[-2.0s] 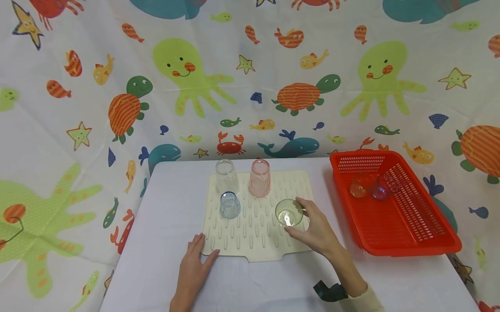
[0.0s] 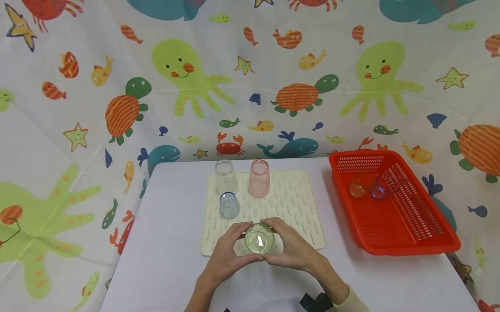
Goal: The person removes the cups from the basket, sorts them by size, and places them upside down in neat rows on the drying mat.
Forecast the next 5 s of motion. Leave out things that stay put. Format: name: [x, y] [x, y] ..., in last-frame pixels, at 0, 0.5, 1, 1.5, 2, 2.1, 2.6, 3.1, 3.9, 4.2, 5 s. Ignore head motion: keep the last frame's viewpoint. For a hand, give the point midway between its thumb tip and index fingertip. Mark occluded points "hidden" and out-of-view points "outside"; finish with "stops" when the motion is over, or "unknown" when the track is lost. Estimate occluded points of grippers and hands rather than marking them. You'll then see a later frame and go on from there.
small translucent green cup: [259, 238] [259, 238] [258, 236] [257, 236] [259, 235] [259, 232] [269, 219] [271, 210] [267, 205] [265, 204] [264, 202]
left hand: [255, 241] [254, 241] [253, 239] [245, 241] [237, 241] [234, 240] [222, 244] [215, 247] [208, 247] [205, 246] unknown
right hand: [255, 241] [257, 240] [252, 245] [258, 242] [262, 237] [264, 235] [271, 221] [273, 210] [267, 201] [264, 200] [261, 199]

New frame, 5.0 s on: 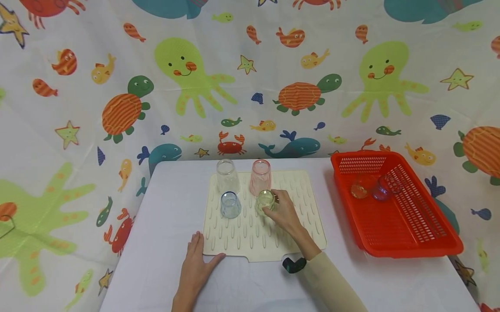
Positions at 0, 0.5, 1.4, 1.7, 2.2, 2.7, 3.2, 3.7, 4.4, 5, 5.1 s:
right hand: [263, 200] [262, 200] [274, 187] [284, 179] [305, 172] [333, 166] [358, 167] [368, 171] [384, 180] [388, 187] [390, 186]

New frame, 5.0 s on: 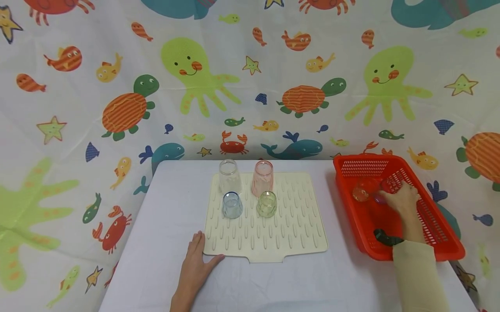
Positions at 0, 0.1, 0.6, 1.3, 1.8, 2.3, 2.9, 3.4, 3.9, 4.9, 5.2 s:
translucent blue cup: [388, 190] [387, 190] [388, 190] [389, 192] [390, 190] [396, 181] [396, 174] [387, 172] [372, 173] [339, 181] [330, 185]
right hand: [390, 188] [391, 188] [390, 192] [389, 192] [394, 187] [396, 176] [399, 168] [382, 166] [373, 168] [338, 180] [329, 186]

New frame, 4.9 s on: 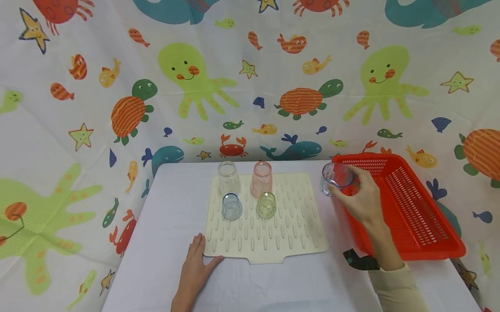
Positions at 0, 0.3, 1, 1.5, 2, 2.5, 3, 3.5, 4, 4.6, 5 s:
translucent blue cup: [337, 178] [327, 182] [305, 194] [291, 204] [284, 210] [278, 216] [273, 223] [267, 233] [266, 235] [263, 233] [262, 233]
right hand: [336, 178] [327, 183] [305, 197] [289, 208] [282, 212] [275, 218] [269, 225] [264, 234] [263, 238] [262, 238] [256, 242]

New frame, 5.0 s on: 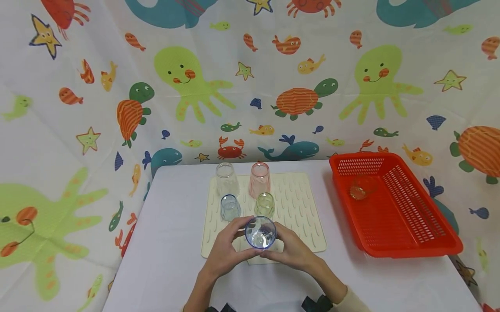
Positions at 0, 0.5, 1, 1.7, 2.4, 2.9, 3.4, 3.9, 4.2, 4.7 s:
translucent blue cup: [260, 233] [257, 234] [255, 235] [254, 231] [242, 228] [235, 228] [231, 229] stops
left hand: [254, 235] [245, 237] [239, 242] [213, 248] [207, 249] [207, 248] unknown
right hand: [254, 242] [260, 239] [258, 236] [254, 230] [243, 226] [233, 226] [227, 227] stops

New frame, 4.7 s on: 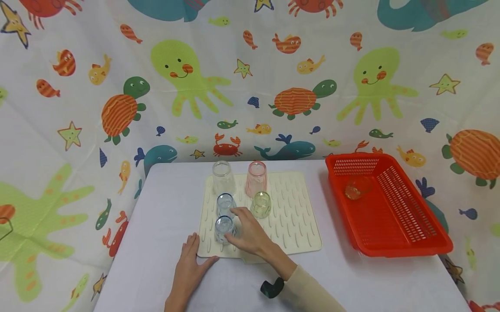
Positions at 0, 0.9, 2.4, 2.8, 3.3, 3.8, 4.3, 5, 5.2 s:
right hand: [223, 223] [240, 207] [300, 177] [323, 172] [349, 169] [364, 170] [366, 176] [362, 181] [360, 184]

